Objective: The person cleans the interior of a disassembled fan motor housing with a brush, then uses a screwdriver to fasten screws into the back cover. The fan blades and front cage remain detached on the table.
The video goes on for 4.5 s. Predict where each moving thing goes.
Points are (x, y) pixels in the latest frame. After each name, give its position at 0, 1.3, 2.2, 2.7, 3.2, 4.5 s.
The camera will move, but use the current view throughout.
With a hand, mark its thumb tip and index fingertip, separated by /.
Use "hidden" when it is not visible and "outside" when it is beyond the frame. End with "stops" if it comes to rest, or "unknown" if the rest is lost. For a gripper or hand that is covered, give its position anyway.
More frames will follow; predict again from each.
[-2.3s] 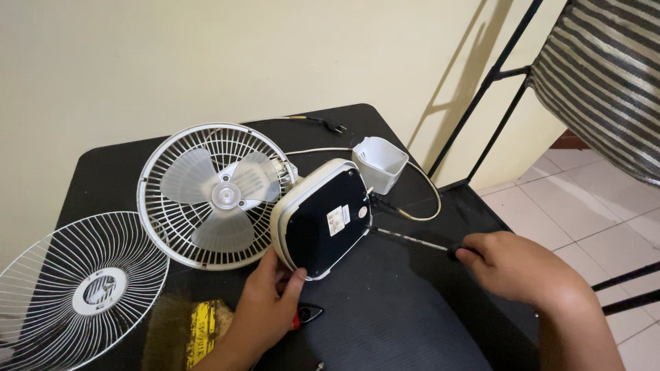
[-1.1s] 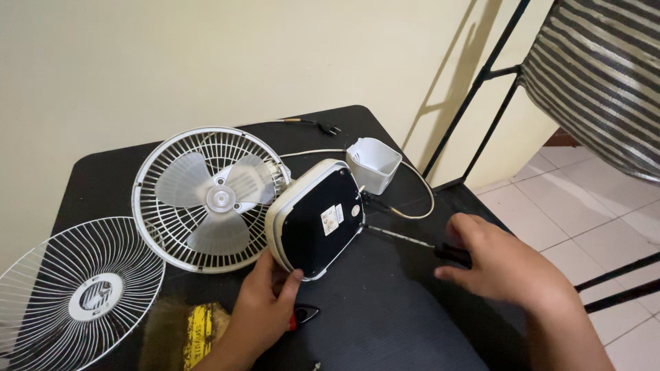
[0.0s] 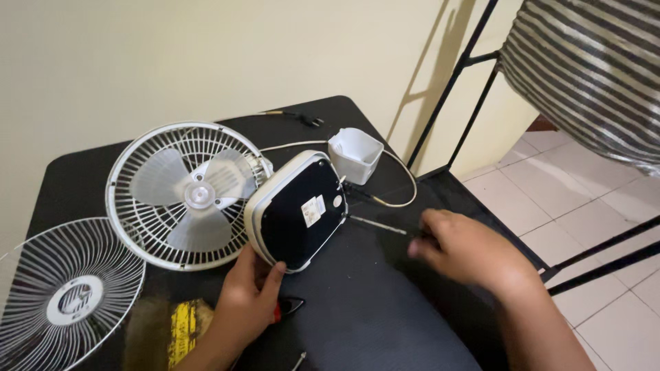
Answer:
right hand: (414, 247)/(430, 237) (400, 260)/(427, 238) (416, 250)/(428, 239) (412, 260)/(425, 233) stops

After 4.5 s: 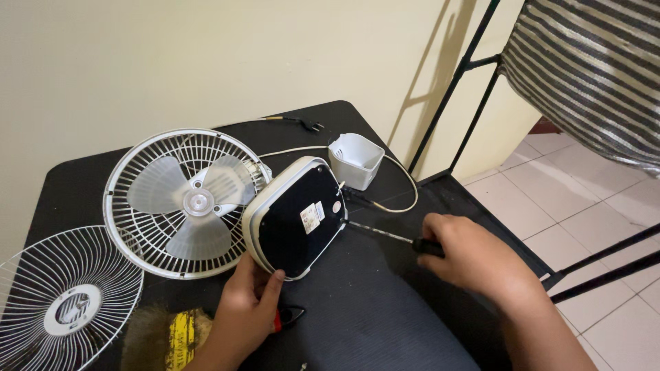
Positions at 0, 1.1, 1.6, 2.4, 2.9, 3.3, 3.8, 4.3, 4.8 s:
right hand: (413, 261)/(424, 237) (420, 255)/(432, 246) (414, 256)/(427, 248) (415, 261)/(426, 246) (415, 256)/(429, 246) (414, 245)/(423, 230) (413, 259)/(426, 236) (425, 247)/(425, 228) (419, 247)/(419, 230)

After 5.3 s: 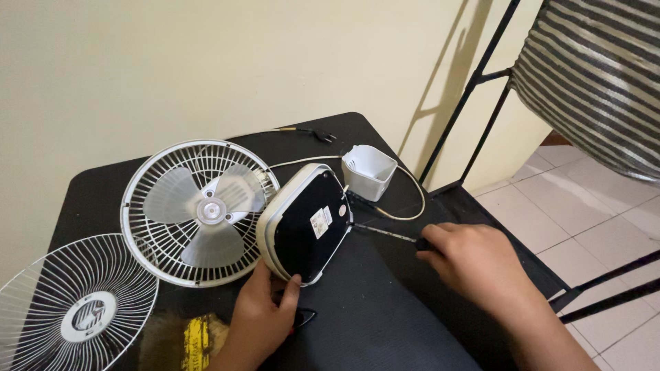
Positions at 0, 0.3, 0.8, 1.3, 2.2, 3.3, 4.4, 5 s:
left hand: (297, 280)/(286, 259) (297, 280)/(286, 260) (311, 263)/(286, 238) (309, 264)/(285, 246) (305, 265)/(280, 243) (307, 264)/(282, 244) (305, 265)/(283, 249) (303, 266)/(278, 244)
right hand: (423, 256)/(431, 240) (426, 250)/(428, 228) (435, 245)/(428, 229) (432, 246)/(429, 229) (428, 258)/(432, 236) (428, 245)/(429, 227) (429, 241)/(432, 228) (429, 247)/(435, 233)

